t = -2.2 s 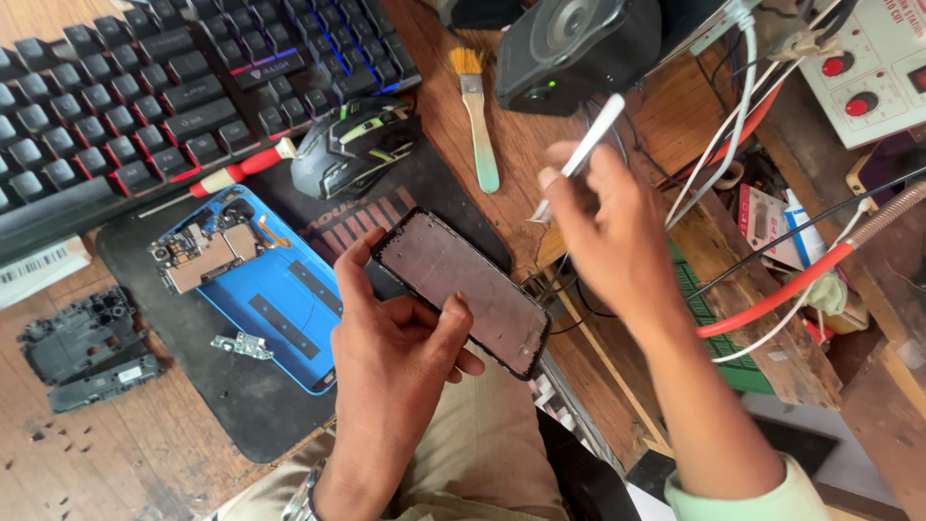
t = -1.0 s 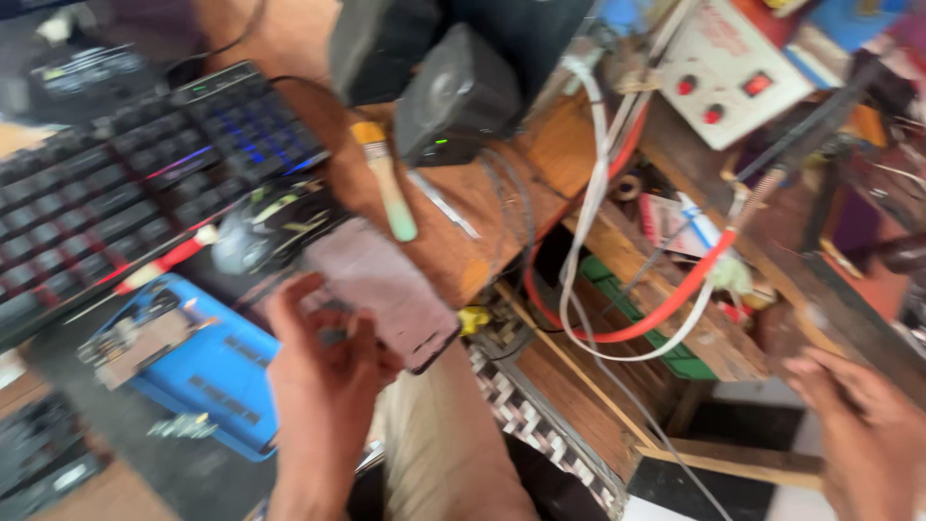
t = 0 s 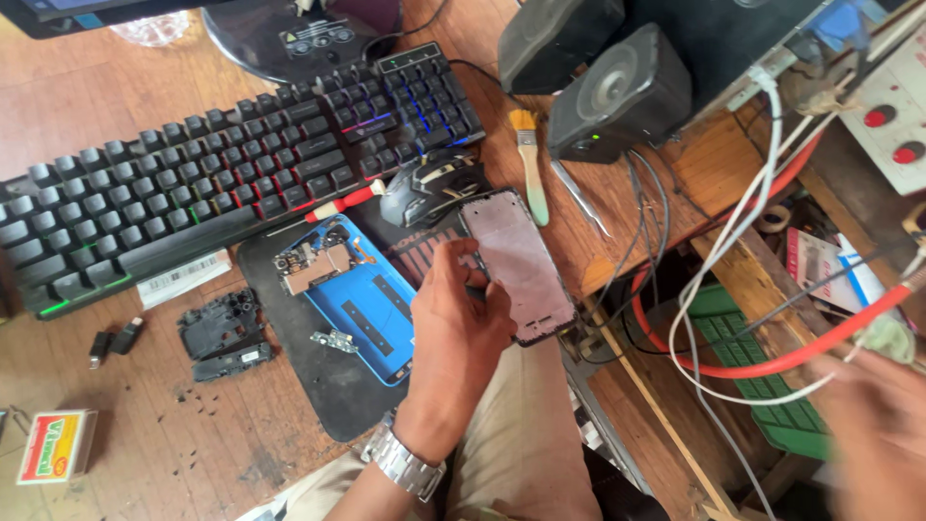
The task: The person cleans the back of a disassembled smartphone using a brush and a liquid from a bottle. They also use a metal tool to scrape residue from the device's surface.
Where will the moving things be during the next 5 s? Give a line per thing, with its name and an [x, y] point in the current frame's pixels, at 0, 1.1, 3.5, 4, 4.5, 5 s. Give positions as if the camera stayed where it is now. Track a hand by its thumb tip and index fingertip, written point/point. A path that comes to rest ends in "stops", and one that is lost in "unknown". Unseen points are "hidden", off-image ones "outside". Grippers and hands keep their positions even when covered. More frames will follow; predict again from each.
left hand: [499, 289]/[480, 248] [508, 284]/[491, 253] [535, 291]/[456, 226] unknown

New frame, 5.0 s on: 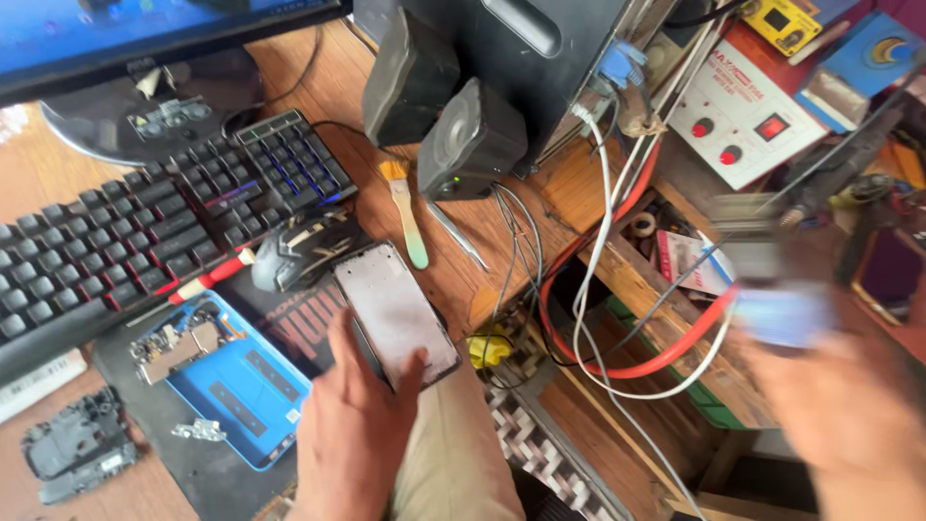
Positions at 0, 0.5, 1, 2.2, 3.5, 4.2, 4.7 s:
brown bottle with blue label: [774, 282] [448, 260] [419, 241] [442, 295] [455, 356] [530, 342] outside
left hand: [425, 359]/[342, 303] [394, 362]/[341, 330] [368, 364]/[365, 363] [357, 353]/[353, 360] [354, 358]/[355, 355] [363, 360]/[358, 358] [362, 376]/[353, 350]
right hand: [832, 359]/[807, 333] [497, 268]/[492, 230] [461, 246]/[459, 207] [494, 298]/[489, 253] [498, 363]/[486, 309] [718, 338]/[664, 287] outside

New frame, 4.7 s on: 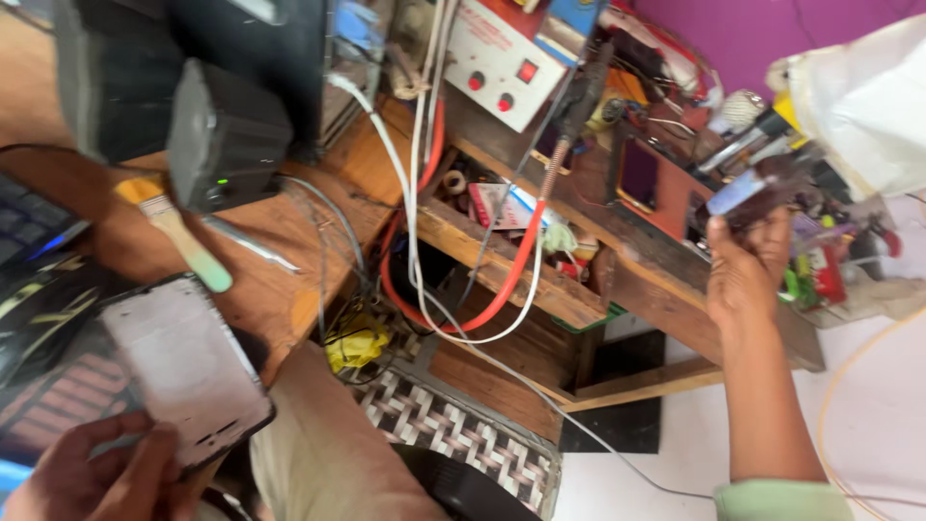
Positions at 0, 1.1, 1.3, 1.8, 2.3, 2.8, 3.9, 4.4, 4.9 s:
phone frame with grey metal back: [185, 369] [165, 394] [162, 406] [148, 419] [181, 427] [218, 456] [207, 460] [217, 457] [212, 433]
curved metal tweezers: [250, 245] [250, 245] [246, 249] [295, 251] [318, 305] [297, 336] [268, 359] [302, 348] [342, 352]
left hand: [181, 453]/[160, 427] [150, 451]/[142, 462] [153, 455]/[148, 471] [151, 474]/[129, 475] [175, 463]/[152, 459] [226, 469]/[228, 500] [227, 471]/[259, 509] [232, 476]/[262, 501] [235, 461]/[276, 463]
right hand: [711, 224]/[757, 195] [430, 278]/[439, 259] [252, 283]/[253, 252] [267, 274]/[257, 256] [255, 334]/[262, 319] [195, 376]/[198, 354] [142, 395]/[146, 380] [182, 387]/[188, 371] [239, 388]/[240, 372]

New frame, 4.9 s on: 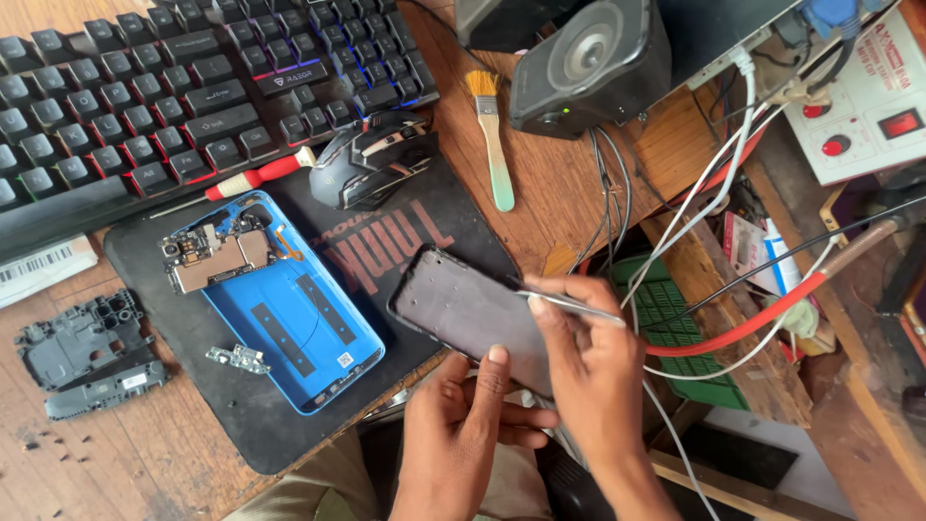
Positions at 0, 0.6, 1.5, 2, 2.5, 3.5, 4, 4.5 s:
phone frame with grey metal back: [477, 318] [459, 297] [457, 274] [455, 277] [459, 280] [509, 297] [485, 293] [485, 288]
curved metal tweezers: [570, 305] [514, 231] [439, 277] [439, 271] [450, 254] [461, 242] [461, 252] [463, 258]
left hand: [495, 356]/[510, 376] [523, 397]/[515, 368] [421, 355]/[388, 294] [419, 355]/[388, 292] [420, 354]/[393, 301] [445, 361]/[427, 316] [444, 356]/[417, 325] [437, 357]/[416, 317]
right hand: [538, 302]/[540, 287] [487, 227]/[486, 218] [406, 275]/[412, 258] [407, 268]/[418, 255] [421, 258]/[432, 245] [439, 265]/[453, 247] [443, 269]/[464, 251] [441, 268]/[458, 265]

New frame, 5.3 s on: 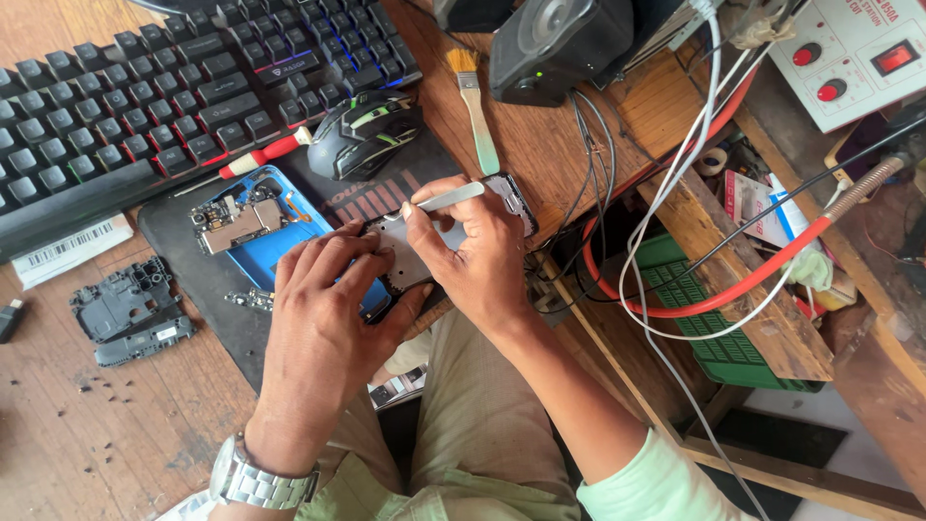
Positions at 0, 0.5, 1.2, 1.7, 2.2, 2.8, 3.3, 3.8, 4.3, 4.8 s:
curved metal tweezers: [437, 201] [424, 205] [423, 203] [511, 173] [540, 168] [425, 208] [429, 192] [445, 185] [408, 197] [418, 191]
right hand: [409, 209]/[419, 204] [396, 215]/[405, 210] [398, 213]/[411, 206] [481, 182]/[490, 172] [508, 174]/[519, 170] [399, 217]/[411, 213] [412, 202]/[424, 200] [412, 204]/[419, 190] [392, 212]/[397, 202] [399, 209]/[405, 197]

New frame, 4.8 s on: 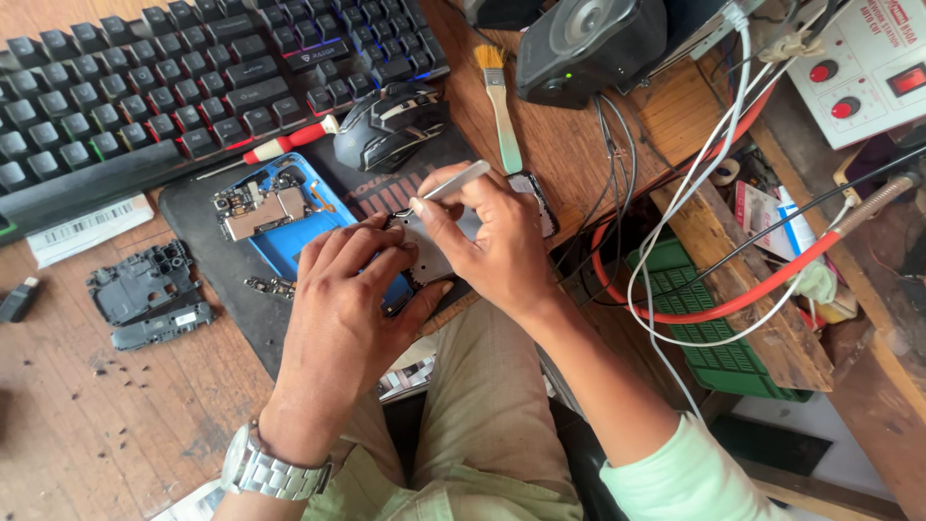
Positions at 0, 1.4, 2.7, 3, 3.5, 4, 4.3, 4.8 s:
phone frame with grey metal back: [463, 232] [472, 232] [480, 232] [482, 226] stops
curved metal tweezers: [446, 188] [526, 181] [535, 168] [539, 166] [534, 168] [557, 169] [553, 169] [548, 168]
left hand: [436, 293]/[412, 260] [444, 289]/[416, 258] [459, 281]/[427, 250] [455, 275]/[423, 249] [457, 276]/[428, 245] stops
right hand: [427, 205]/[432, 193] [494, 187]/[504, 178] [500, 175]/[513, 165] [502, 175]/[515, 166] [498, 175]/[512, 166] [524, 176]/[533, 167] stops

